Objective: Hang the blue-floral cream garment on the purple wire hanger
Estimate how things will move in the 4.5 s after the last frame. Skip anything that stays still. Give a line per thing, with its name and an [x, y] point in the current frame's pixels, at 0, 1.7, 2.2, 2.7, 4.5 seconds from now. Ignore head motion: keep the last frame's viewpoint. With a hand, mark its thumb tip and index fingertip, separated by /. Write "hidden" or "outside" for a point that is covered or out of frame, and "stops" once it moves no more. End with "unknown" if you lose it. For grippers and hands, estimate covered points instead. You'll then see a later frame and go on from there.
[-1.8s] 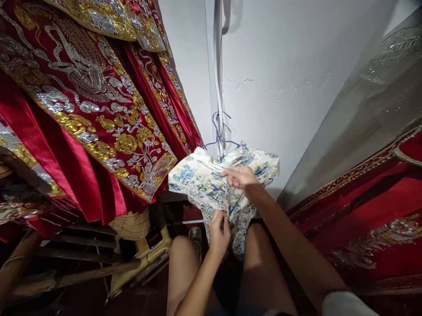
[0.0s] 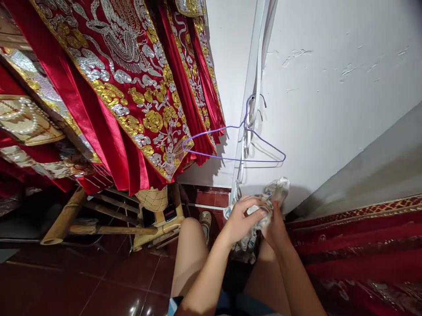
blue-floral cream garment: [257, 218] [252, 186] [262, 186] [258, 176] [229, 180]
purple wire hanger: [239, 145] [255, 138] [251, 136] [244, 131] [254, 141]
left hand: [267, 208]/[267, 211] [213, 143]/[218, 142] [216, 143]/[217, 141] [218, 139]/[217, 137] [237, 206]/[230, 197]

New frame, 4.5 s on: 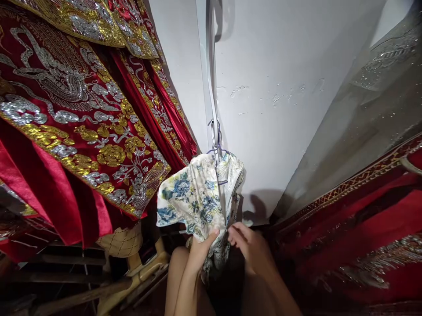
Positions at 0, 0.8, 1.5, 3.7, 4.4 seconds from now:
blue-floral cream garment: [206, 202] [207, 208] [220, 197] [229, 210] [230, 256]
left hand: [217, 229]/[211, 219] [208, 228]/[202, 223] [220, 239]/[221, 239] [193, 210]/[195, 210] [226, 212]/[230, 215]
right hand: [232, 226]/[234, 236] [232, 237]/[236, 244] [222, 239]/[224, 252] [240, 228]/[243, 239] unknown

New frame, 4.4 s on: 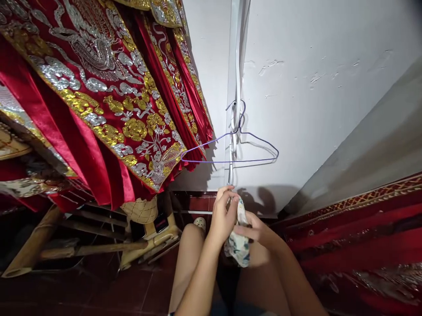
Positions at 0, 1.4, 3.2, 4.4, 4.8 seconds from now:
blue-floral cream garment: [239, 237] [230, 193] [259, 183] [203, 202] [212, 199]
purple wire hanger: [234, 147] [248, 149] [240, 142] hidden hidden
left hand: [239, 197]/[243, 200] [182, 169]/[189, 167] [223, 145]/[221, 141] unknown

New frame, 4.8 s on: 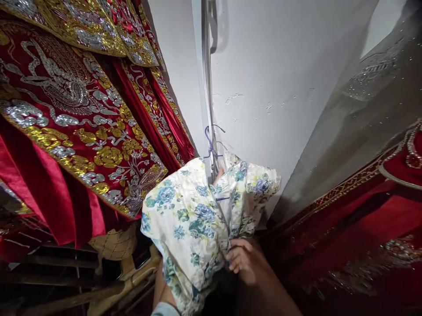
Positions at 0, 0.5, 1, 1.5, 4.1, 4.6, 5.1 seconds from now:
blue-floral cream garment: [192, 221] [201, 217] [209, 211] [210, 211] [223, 232] [237, 276] [244, 291]

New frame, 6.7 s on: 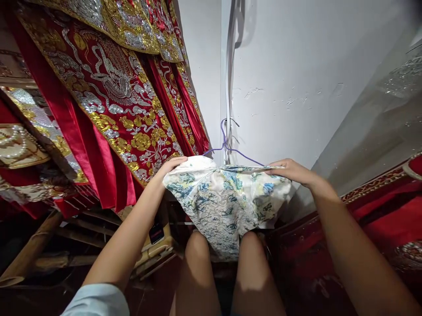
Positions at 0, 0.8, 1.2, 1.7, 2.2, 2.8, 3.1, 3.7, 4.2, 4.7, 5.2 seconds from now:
blue-floral cream garment: [226, 202] [236, 189] [241, 183] [174, 235] [219, 189] [214, 192] [212, 194] [219, 188] [223, 187] [225, 191] [228, 178]
purple wire hanger: [226, 160] [220, 153] [217, 150] [190, 198] [236, 151] [227, 155] stops

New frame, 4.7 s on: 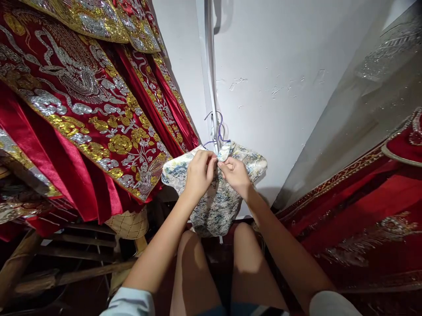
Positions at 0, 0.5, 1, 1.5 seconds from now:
blue-floral cream garment: [216, 189] [220, 174] [233, 194] [234, 230]
left hand: [216, 159]/[217, 160] [167, 169]/[169, 172] [210, 182]/[210, 186] [230, 201]/[232, 197]
right hand: [216, 162]/[222, 169] [215, 187]/[218, 193] [238, 202]/[241, 211] unknown

